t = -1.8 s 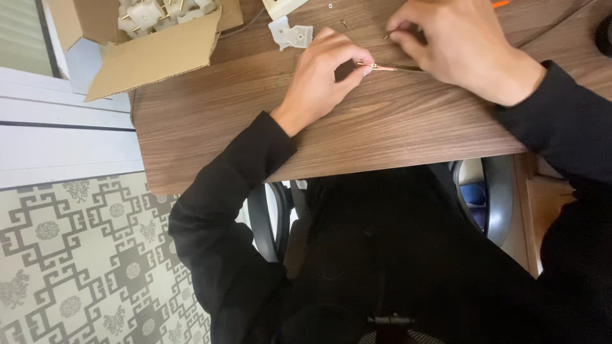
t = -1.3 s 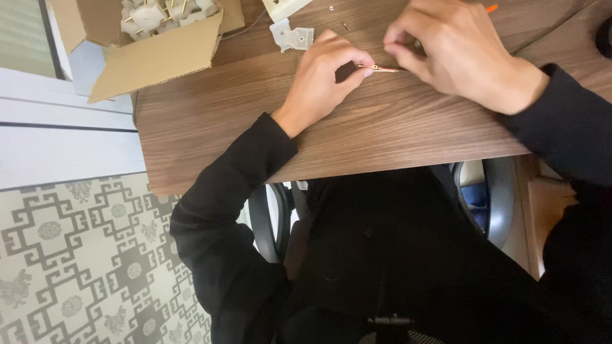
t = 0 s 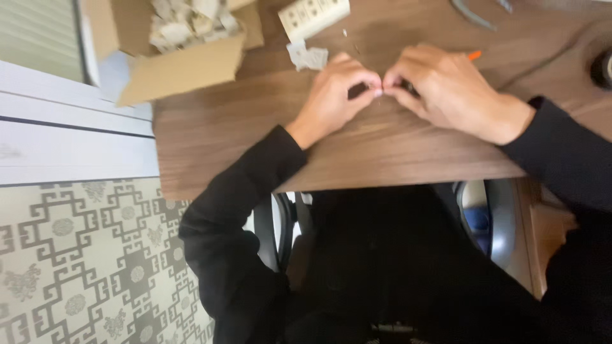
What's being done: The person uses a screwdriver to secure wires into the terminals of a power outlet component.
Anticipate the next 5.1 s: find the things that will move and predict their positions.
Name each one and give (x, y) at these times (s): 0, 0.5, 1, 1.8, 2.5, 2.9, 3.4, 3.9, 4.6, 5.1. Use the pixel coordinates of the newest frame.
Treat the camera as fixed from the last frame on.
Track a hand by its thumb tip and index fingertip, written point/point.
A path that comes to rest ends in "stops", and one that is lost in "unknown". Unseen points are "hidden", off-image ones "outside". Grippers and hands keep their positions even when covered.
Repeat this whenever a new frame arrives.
brown cable with brass pins: (382, 91) (379, 91) (377, 91) (378, 90) (379, 89) (377, 89) (377, 89) (373, 89) (399, 95) (407, 96)
right hand: (388, 91)/(394, 87) (389, 93)/(393, 88) (388, 94)/(392, 89) (386, 92)/(396, 94) (387, 88)/(397, 91) (386, 90)/(394, 89) (385, 90)/(394, 90) (382, 93)/(391, 90) (445, 28)/(437, 36) (428, 56)/(441, 60)

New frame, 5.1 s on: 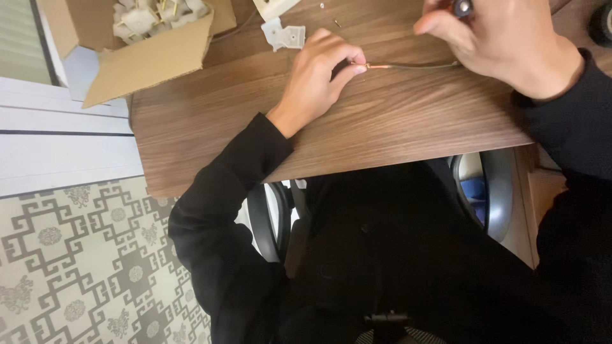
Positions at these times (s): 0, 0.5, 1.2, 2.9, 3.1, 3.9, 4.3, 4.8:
orange screwdriver: (462, 8) (467, 18) (405, 66) hidden hidden (410, 48) (407, 45) (417, 38)
brown cable with brass pins: (394, 66) (395, 67) (377, 66) (394, 68) stops
right hand: (416, 18)/(430, 22) (417, 34)/(424, 29) (387, 64)/(389, 63) unknown

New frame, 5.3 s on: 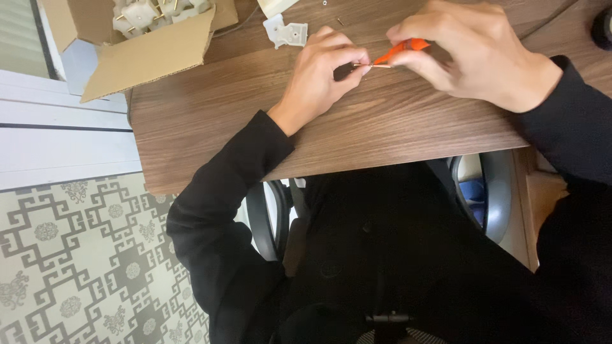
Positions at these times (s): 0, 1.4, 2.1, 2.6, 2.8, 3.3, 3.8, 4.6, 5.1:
right hand: (391, 63)/(396, 37) (394, 57)/(409, 43) (400, 52)/(409, 28) (401, 53)/(410, 33) (404, 34)/(398, 18) (398, 37)/(405, 28) (416, 38)/(418, 31) (405, 61)/(422, 41) (397, 70)/(431, 42)

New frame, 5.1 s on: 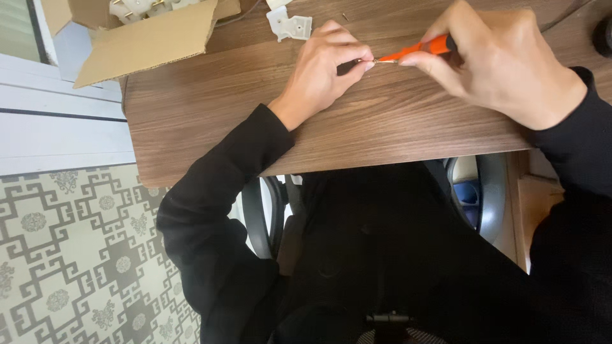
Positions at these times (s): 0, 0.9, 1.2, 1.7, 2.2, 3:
orange screwdriver: (421, 49) (424, 47) (430, 36) outside (431, 13) (392, 23)
brown cable with brass pins: (392, 62) (392, 62) (395, 61) (398, 61) (397, 58) (382, 53)
left hand: (373, 59)/(366, 68) (375, 60)/(367, 67) (374, 59)/(365, 68) (372, 60)/(369, 65) (372, 56)/(370, 57) (370, 60)/(374, 30)
right hand: (404, 67)/(440, 40) (402, 50)/(436, 35) (413, 38)/(430, 36) outside/(476, 24) (406, 34)/(399, 7) (388, 58)/(385, 36)

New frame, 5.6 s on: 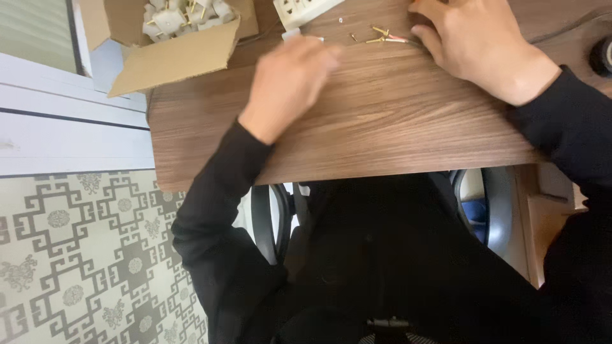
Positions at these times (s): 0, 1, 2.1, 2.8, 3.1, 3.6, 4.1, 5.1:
brown cable with brass pins: (402, 40) (402, 40) (396, 46) (369, 69) (370, 71) (370, 68) (373, 68) (375, 70)
white plug housing half: (318, 40) (340, 69) (370, 79) (370, 79) (367, 82) (371, 77) (374, 73) (368, 74)
left hand: (329, 59)/(336, 54) (354, 87)/(340, 51) (350, 70)/(350, 50) (364, 80)/(367, 54) (361, 79)/(365, 53) (356, 75)/(360, 58) (354, 78)/(356, 67) (366, 83)/(362, 73)
right hand: (417, 29)/(417, 10) (400, 20)/(403, 20) (398, 45)/(403, 43) (374, 75)/(372, 67) (377, 81)/(375, 70) (378, 86)/(374, 64) (384, 80)/(379, 65) (384, 77)/(380, 71)

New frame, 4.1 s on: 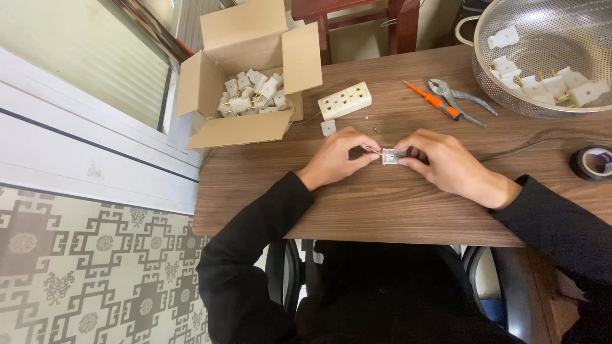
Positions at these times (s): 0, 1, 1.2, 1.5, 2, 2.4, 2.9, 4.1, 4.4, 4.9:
left hand: (377, 159)/(379, 151) (386, 163)/(383, 156) (384, 160)/(380, 156) (383, 162)/(385, 148) (386, 164)/(388, 152) (386, 165)/(386, 143) (384, 161)/(382, 145) (384, 166)/(388, 139) (384, 165)/(386, 140) (378, 160)/(376, 156)

